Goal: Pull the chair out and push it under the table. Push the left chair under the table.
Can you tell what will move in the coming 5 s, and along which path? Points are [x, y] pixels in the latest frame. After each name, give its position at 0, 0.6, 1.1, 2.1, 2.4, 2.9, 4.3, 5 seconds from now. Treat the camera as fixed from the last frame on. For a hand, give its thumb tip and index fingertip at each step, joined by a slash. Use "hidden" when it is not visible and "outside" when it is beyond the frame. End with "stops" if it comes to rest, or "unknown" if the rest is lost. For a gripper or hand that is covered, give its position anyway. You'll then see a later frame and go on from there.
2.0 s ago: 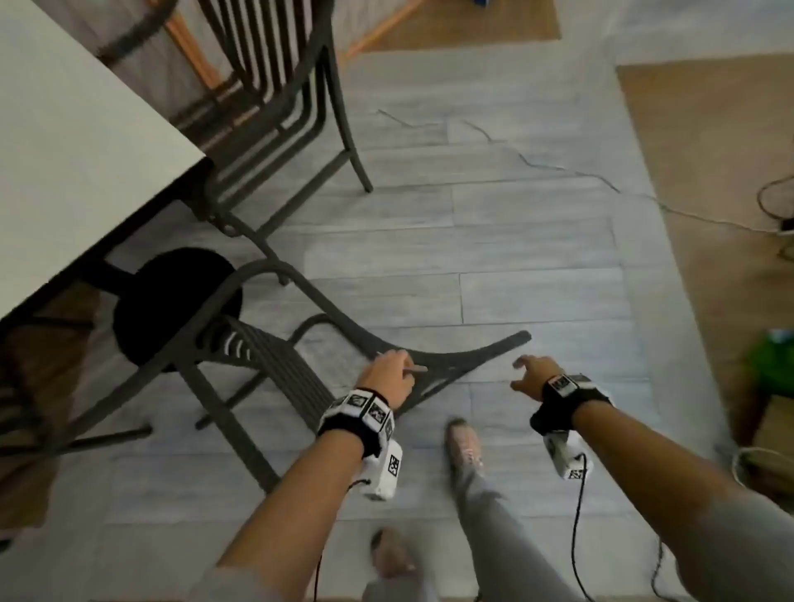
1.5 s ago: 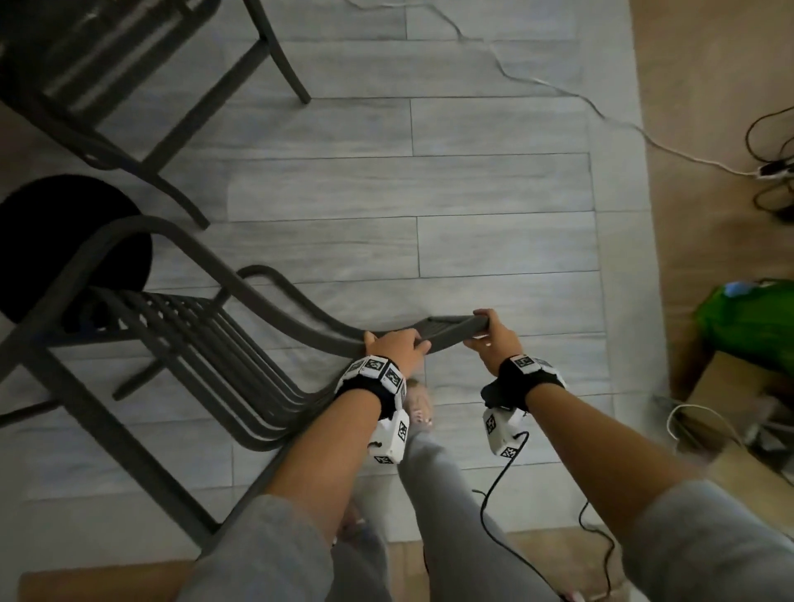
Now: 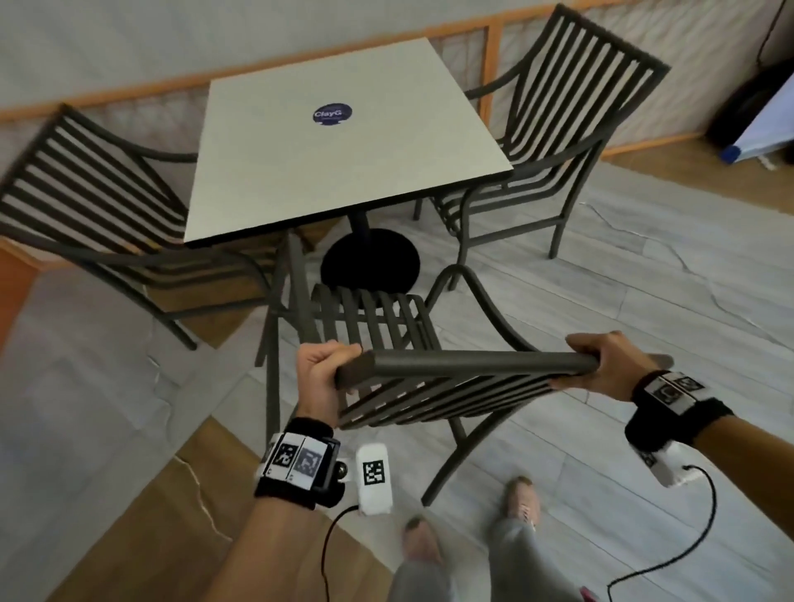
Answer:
dark slatted metal armchair: [397, 366] [366, 373] [383, 389] [395, 376] [388, 353] [381, 310] [396, 327] [396, 327]
dark slatted metal armchair: [143, 236] [143, 236] [143, 236] [143, 236] [143, 236] [143, 236] [143, 236] [126, 212]
left hand: [359, 351]/[365, 369] [243, 389]/[261, 415] [270, 436]/[292, 460] [335, 483]/[348, 472] [320, 440]/[334, 441] [312, 359]/[324, 363] [4, 279]/[10, 281] [21, 228]/[23, 236]
right hand: [553, 387]/[578, 368] [454, 381]/[469, 370] [467, 435]/[454, 411] [504, 415]/[501, 412] [484, 390]/[486, 388] [463, 320]/[464, 321] [77, 270]/[85, 263] [174, 263]/[176, 251]

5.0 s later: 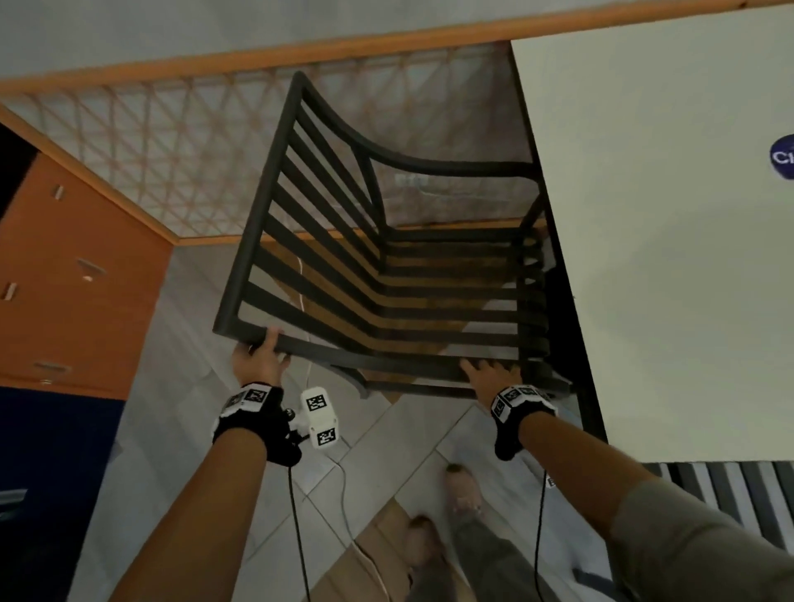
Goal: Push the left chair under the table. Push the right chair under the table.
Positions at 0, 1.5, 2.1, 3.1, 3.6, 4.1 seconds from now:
left hand: [276, 330]/[267, 331] [371, 409]/[345, 386] outside outside outside outside
right hand: [473, 393]/[462, 360] [473, 425]/[468, 390] outside outside outside outside

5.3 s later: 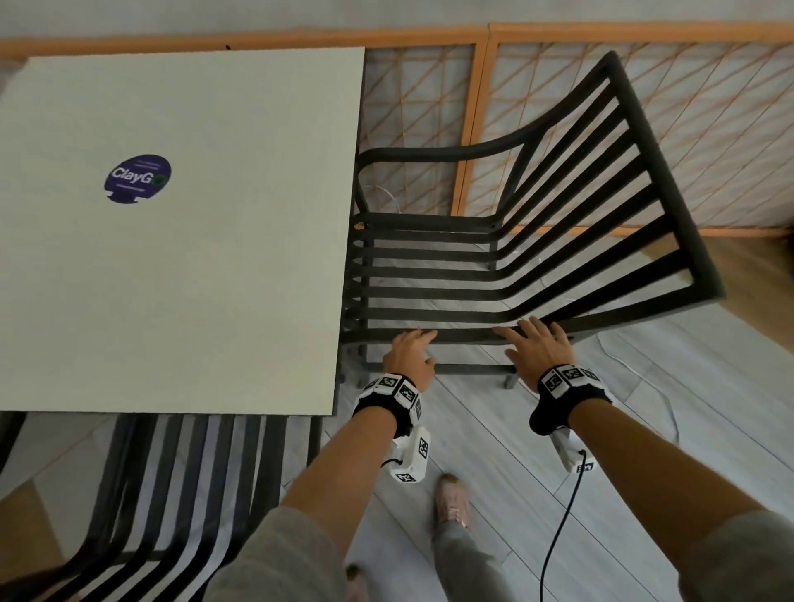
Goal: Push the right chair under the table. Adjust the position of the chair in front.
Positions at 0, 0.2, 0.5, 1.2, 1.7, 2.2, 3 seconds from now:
dark slatted metal armchair: [174, 503] [174, 503] [174, 503] [174, 503] [166, 504] [161, 508] [144, 518]
dark slatted metal armchair: [509, 242] [509, 247] [510, 268] stops
left hand: [430, 359]/[434, 330] [407, 389]/[414, 362] [342, 498]/[355, 450] outside outside outside outside
right hand: [503, 349]/[497, 321] [487, 375]/[479, 345] [419, 472]/[413, 431] outside outside outside outside

